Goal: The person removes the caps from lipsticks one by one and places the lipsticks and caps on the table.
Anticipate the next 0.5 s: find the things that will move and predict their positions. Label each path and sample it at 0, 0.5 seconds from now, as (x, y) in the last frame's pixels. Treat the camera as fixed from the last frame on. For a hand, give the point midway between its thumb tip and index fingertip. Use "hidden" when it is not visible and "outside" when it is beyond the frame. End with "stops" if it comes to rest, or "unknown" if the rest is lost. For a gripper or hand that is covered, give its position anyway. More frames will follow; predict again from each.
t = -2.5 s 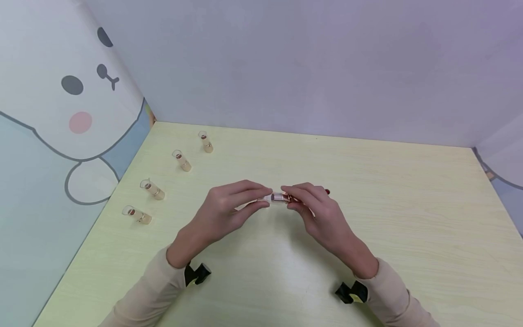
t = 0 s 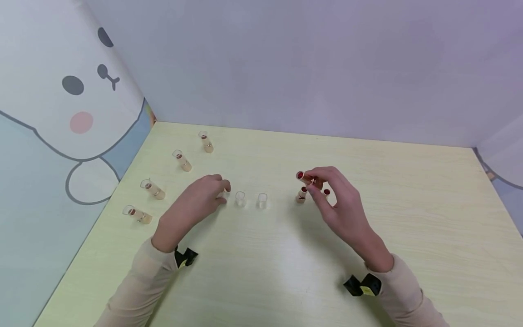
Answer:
gold lipstick with red tip: (309, 179) (323, 171)
left hand: (225, 200) (217, 193)
right hand: (309, 183) (324, 174)

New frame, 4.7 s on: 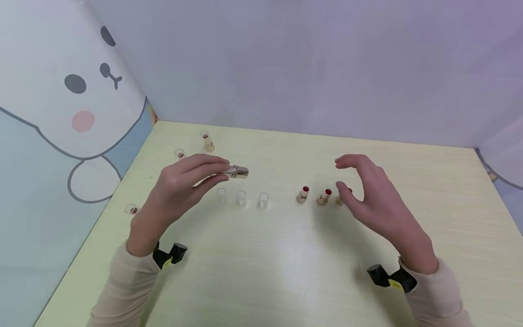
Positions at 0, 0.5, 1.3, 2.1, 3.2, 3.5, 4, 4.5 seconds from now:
gold lipstick with red tip: (235, 172) (266, 194) (284, 212) (285, 204) (287, 202) (289, 202) (287, 207) (287, 207)
clear lipstick cap: (224, 171) (253, 193) (271, 209) (262, 200) (244, 184) (233, 180) (217, 176) (207, 178)
left hand: (226, 175) (256, 199) (277, 216) (263, 203) (239, 185) (230, 181) (215, 178) (209, 182)
right hand: (343, 177) (303, 200) (281, 217) (288, 211) (290, 208) (291, 207) (284, 212) (284, 212)

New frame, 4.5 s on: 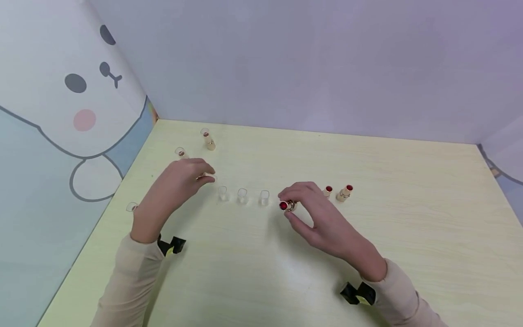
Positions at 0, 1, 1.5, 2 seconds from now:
clear lipstick cap: (208, 176) (204, 189) stops
left hand: (209, 180) (205, 194) (205, 188) (186, 182)

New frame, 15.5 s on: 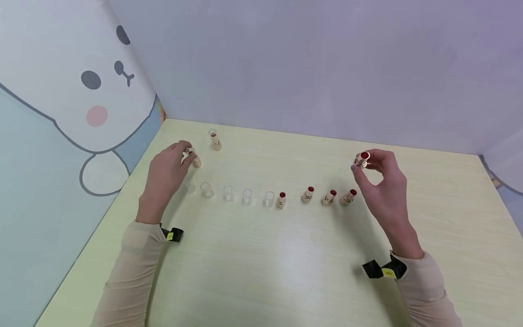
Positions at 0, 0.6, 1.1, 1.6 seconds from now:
gold lipstick with red tip: (361, 160) (363, 166) (359, 172) hidden
right hand: (363, 162) (364, 167) (361, 174) unknown

